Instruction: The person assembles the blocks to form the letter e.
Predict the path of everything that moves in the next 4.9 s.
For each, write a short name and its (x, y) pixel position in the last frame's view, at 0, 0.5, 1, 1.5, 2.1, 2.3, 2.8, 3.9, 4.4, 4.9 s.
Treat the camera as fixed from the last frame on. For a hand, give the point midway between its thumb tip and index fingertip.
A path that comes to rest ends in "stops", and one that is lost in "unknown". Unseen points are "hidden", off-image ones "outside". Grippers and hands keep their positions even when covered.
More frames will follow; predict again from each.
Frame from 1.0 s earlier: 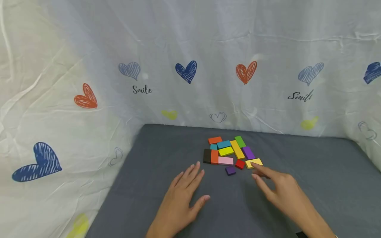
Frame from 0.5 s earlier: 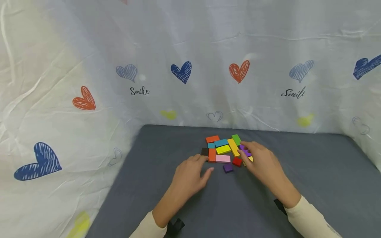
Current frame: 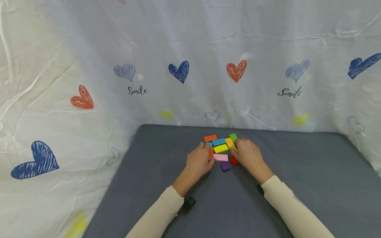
long golden yellow block: (232, 145) (230, 144) (235, 142) (238, 166) (235, 172) (236, 163) (241, 177) (237, 185) stops
orange rectangular block: (211, 153) (212, 155) (213, 156) (213, 158) (215, 186) (217, 185) stops
pink rectangular block: (221, 158) (221, 158) (221, 158) (221, 158) (224, 156) (223, 148) stops
dark purple square block: (226, 167) (226, 167) (226, 167) (226, 167) (224, 163) (224, 154) stops
bright lemon yellow block: (221, 149) (221, 149) (221, 149) (221, 149) (221, 149) (222, 142) stops
left hand: (211, 154) (210, 154) (211, 151) (211, 160) (215, 188) (216, 188) (217, 185) (220, 184) stops
right hand: (232, 150) (231, 150) (236, 145) (240, 168) (237, 174) (238, 167) (242, 179) (238, 188) stops

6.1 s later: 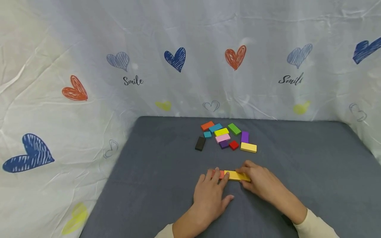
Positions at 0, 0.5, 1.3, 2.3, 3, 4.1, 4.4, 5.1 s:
pale yellow block: (249, 147) (249, 147) (249, 147) (249, 147) (248, 148) (249, 156) (248, 159) (246, 162)
right hand: (238, 178) (238, 179) (237, 179) (239, 174) (253, 148) (251, 161) (248, 164) (248, 166)

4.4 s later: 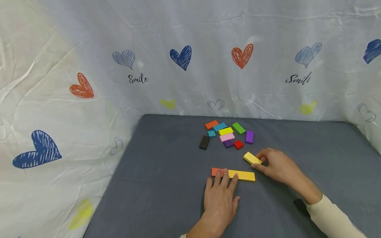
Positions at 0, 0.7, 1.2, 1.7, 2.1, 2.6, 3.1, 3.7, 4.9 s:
right hand: (253, 164) (252, 166) (252, 167) (252, 168) (252, 168) (254, 163) (257, 145) (250, 137) (252, 141)

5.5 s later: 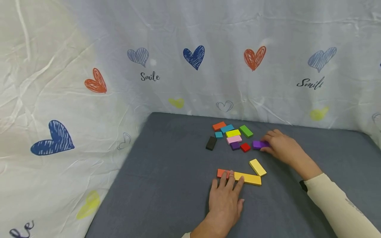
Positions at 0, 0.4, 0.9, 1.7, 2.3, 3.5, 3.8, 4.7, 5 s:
purple rectangular block: (261, 145) (253, 147) (243, 153) (241, 157) stops
right hand: (261, 147) (253, 150) (244, 157) (242, 161) (243, 160) (244, 157) (247, 154) (254, 133) (253, 133)

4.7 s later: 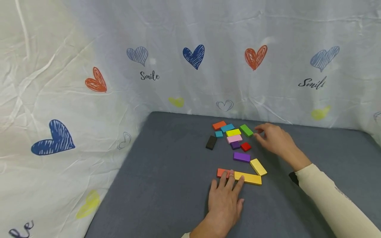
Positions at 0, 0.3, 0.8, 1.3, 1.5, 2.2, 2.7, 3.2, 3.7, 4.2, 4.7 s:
green rectangular block: (246, 130) (246, 130) (247, 130) (249, 132) (250, 133) (230, 143) (225, 150) (223, 155) stops
right hand: (254, 133) (253, 132) (249, 135) (253, 134) (254, 135) (235, 146) (229, 152) (228, 156) stops

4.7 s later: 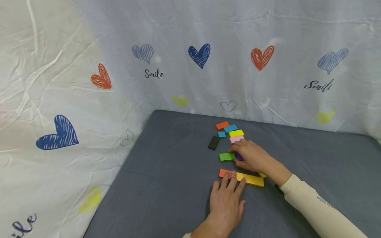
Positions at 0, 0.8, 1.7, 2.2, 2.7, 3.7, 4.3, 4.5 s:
right hand: (231, 158) (231, 157) (231, 155) (243, 141) (241, 137) (238, 141) stops

